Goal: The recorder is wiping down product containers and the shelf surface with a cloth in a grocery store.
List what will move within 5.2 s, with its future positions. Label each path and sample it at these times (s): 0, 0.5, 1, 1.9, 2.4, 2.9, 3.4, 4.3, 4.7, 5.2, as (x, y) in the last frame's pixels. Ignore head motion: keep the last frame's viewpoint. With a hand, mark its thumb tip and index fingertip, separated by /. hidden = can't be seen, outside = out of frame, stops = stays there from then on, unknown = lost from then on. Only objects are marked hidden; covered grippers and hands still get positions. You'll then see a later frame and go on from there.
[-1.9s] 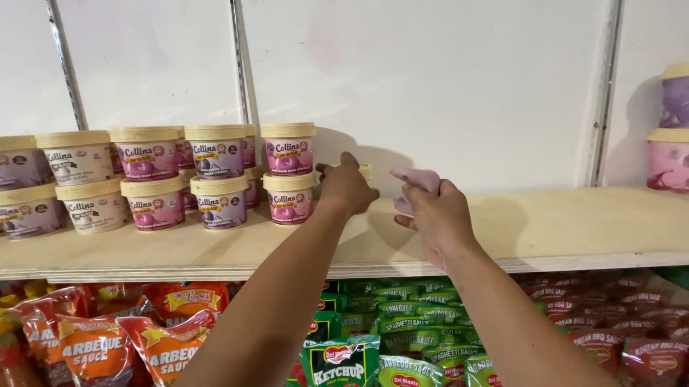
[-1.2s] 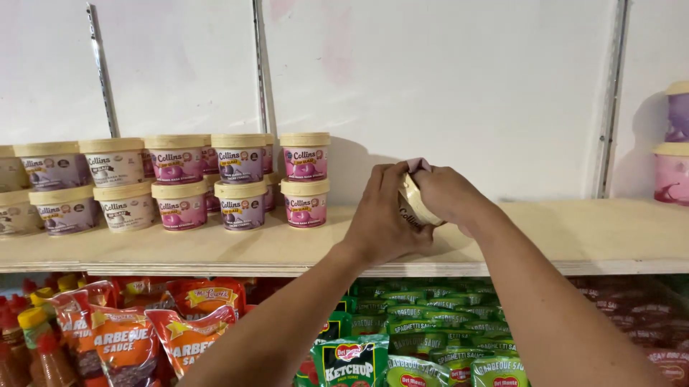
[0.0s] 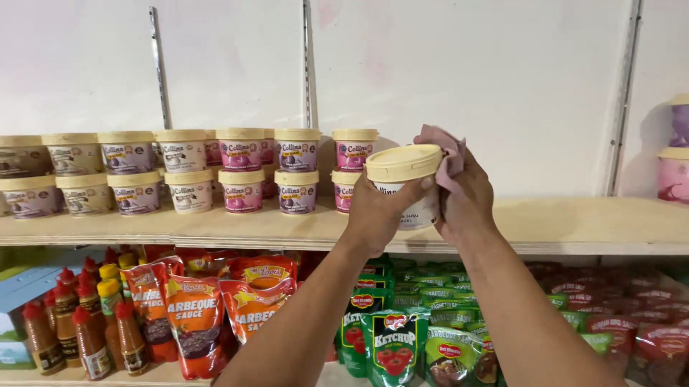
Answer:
lilac cleaning cloth: (447, 156) (416, 221) (438, 218) (421, 208) (415, 208) (424, 206) (427, 205) (428, 209) (421, 212) (499, 210)
small white Collins glaze tub: (406, 186) (342, 149) (406, 191) (394, 184) (387, 182) (389, 178) (392, 179) stops
left hand: (430, 182)/(424, 164) (378, 140)/(327, 129) (391, 193)/(374, 173) (372, 198)/(352, 195) (370, 196)/(343, 189) (370, 194)/(349, 194) (368, 194)/(341, 189) (373, 196)/(334, 186) (370, 193)/(348, 198) (456, 180)/(429, 172)
right hand: (441, 155)/(435, 138) (428, 184)/(413, 175) (409, 175)/(419, 177) (393, 187)/(410, 166) (390, 183)/(404, 164) (403, 183)/(402, 163) (410, 175)/(409, 163) (410, 184)/(421, 159) (415, 216)/(407, 209) (501, 213)/(494, 215)

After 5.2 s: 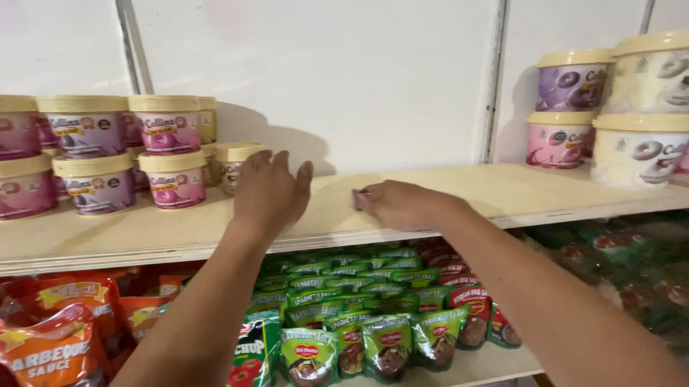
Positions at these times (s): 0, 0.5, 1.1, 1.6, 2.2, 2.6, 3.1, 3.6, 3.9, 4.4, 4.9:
lilac cleaning cloth: (361, 200) (435, 169) (445, 195) (458, 164) (329, 199) (373, 190) (419, 180) (459, 172) (399, 157) (372, 171) (440, 171)
left hand: (306, 170)/(282, 160) (291, 173)/(282, 197) (298, 183)/(272, 210) (348, 166)/(331, 163) (320, 171)/(296, 186) (313, 163)/(290, 177) (303, 158)/(266, 166) (308, 162)/(276, 179) (314, 161)/(279, 176) (315, 163)/(283, 180) (317, 171)/(284, 186)
right hand: (359, 204)/(360, 205) (434, 175)/(431, 165) (448, 202)/(433, 191) (462, 161)/(455, 163) (341, 207)/(329, 206) (497, 184)/(496, 180) (271, 200)/(261, 182) (456, 177)/(453, 170) (416, 152)/(401, 137) (388, 189)/(382, 191) (451, 140)/(444, 131)

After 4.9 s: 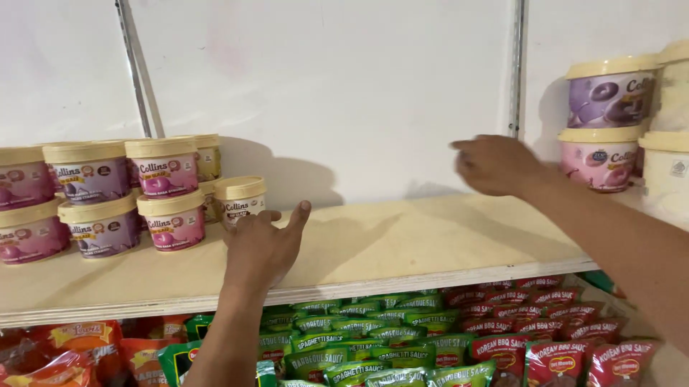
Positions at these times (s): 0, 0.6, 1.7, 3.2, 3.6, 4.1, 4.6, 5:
lilac cleaning cloth: (453, 193) (540, 189) (529, 182) (488, 217) (506, 194) (529, 165) (442, 194) (384, 215)
left hand: (304, 206)/(276, 219) (305, 215)/(271, 221) (309, 217)/(274, 220) (301, 222)/(272, 219) (300, 223)/(272, 222) (304, 221)/(275, 223) (296, 217)/(269, 218) (272, 195)/(271, 222)
right hand: (461, 162)/(454, 151) (545, 188)/(551, 194) (545, 203)/(526, 199) (535, 226)/(504, 212) (566, 204)/(565, 205) (530, 169)/(506, 137) (464, 213)/(459, 208) (406, 186)/(397, 185)

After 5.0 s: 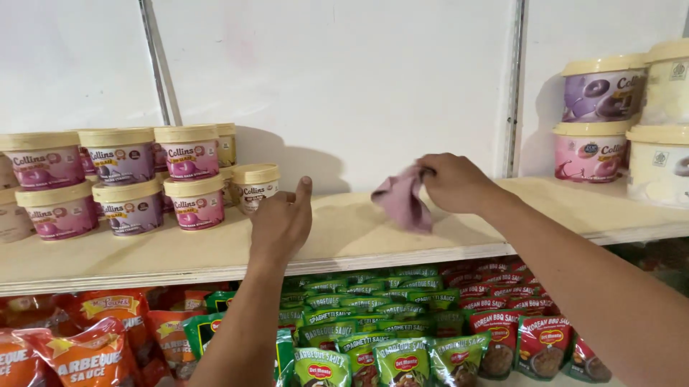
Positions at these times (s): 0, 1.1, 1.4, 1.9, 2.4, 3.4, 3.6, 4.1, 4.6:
lilac cleaning cloth: (403, 200) (381, 211) (397, 236) (505, 201) hidden hidden (598, 198) (540, 114) (513, 104)
large white Collins glaze bucket: (668, 84) (668, 84) (668, 84) (668, 84) outside (637, 65) (576, 84) (469, 169) (457, 165)
left hand: (306, 180)/(300, 205) (266, 175)/(279, 183) (286, 182)/(282, 196) (411, 171)/(405, 197) outside/(664, 84) outside/(657, 88) outside/(595, 103) (541, 215)/(478, 159) (551, 199)/(495, 138)
right hand: (424, 173)/(415, 173) (372, 179)/(391, 181) (393, 222)/(391, 220) (504, 223)/(496, 209) (591, 236)/(589, 220) (599, 228)/(596, 212) (616, 202)/(621, 208) (555, 118)/(524, 96) (526, 141)/(499, 131)

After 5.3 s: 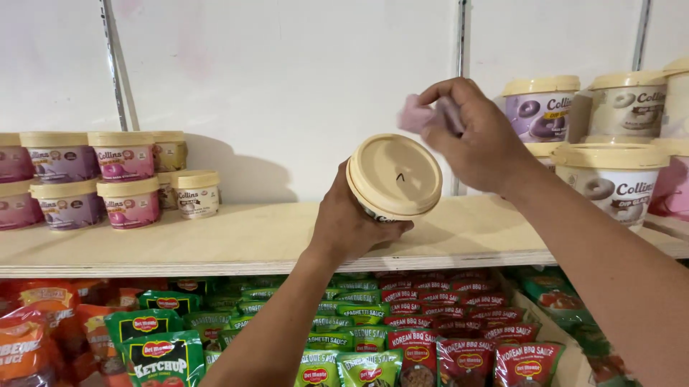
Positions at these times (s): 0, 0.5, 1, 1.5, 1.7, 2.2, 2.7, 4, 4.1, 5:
lilac cleaning cloth: (422, 114) (434, 164) (417, 125) (353, 206) (414, 100) (406, 192) (388, 165) (359, 190) (353, 185) (344, 233)
large white Collins glaze bucket: (393, 183) (400, 184) (411, 198) (403, 170) (406, 193) (401, 203) (409, 205) (375, 175) (366, 174) (365, 189)
left hand: (409, 225)/(368, 153) (413, 226)/(375, 153) (412, 233)/(385, 155) (395, 220)/(372, 158) (405, 233)/(377, 156) (400, 233)/(375, 166) (404, 235)/(383, 165) (373, 196)/(335, 172) (371, 195)/(338, 173) (380, 178)/(337, 152)
right hand: (424, 127)/(422, 108) (427, 177)/(453, 189) (429, 126)/(414, 116) (384, 193)/(380, 199) (422, 112)/(419, 122) (382, 145)/(379, 153) (404, 151)/(383, 133) (368, 200)/(378, 186) (368, 201)/(378, 185) (359, 236)/(358, 233)

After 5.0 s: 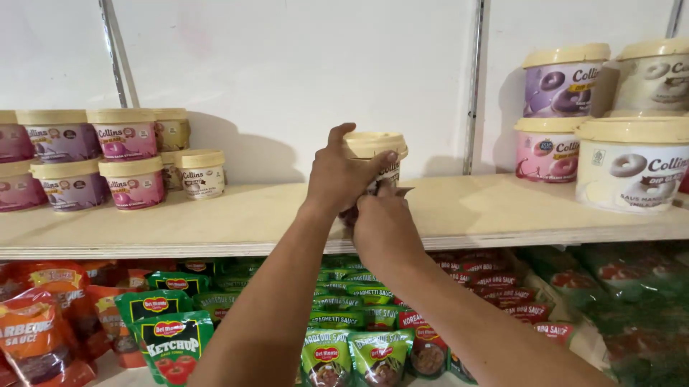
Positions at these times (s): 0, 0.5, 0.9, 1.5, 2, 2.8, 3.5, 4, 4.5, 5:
lilac cleaning cloth: (353, 213) (323, 171) (331, 157) (344, 137) (352, 121) (330, 127) (333, 128) (340, 155) (220, 174) (185, 197)
large white Collins glaze bucket: (375, 168) (369, 172) (369, 174) (373, 171) (375, 167) (364, 174) (366, 170) (363, 175) (336, 171) (308, 174)
left hand: (391, 157)/(344, 131) (304, 155)/(303, 143) (323, 146)/(345, 159) (325, 101)/(337, 122) (390, 118)/(349, 128) (372, 132)/(337, 131) (373, 133)/(336, 131) (335, 135)/(333, 138) (233, 178)/(214, 184) (196, 203)/(186, 205)
right hand: (368, 216)/(367, 213) (402, 148)/(409, 135) (362, 183)/(394, 130) (370, 170)/(432, 141) (359, 179)/(415, 136) (341, 187)/(380, 151) (351, 175)/(397, 129) (370, 163)/(394, 126) (358, 150)/(351, 112) (331, 163)/(321, 135)

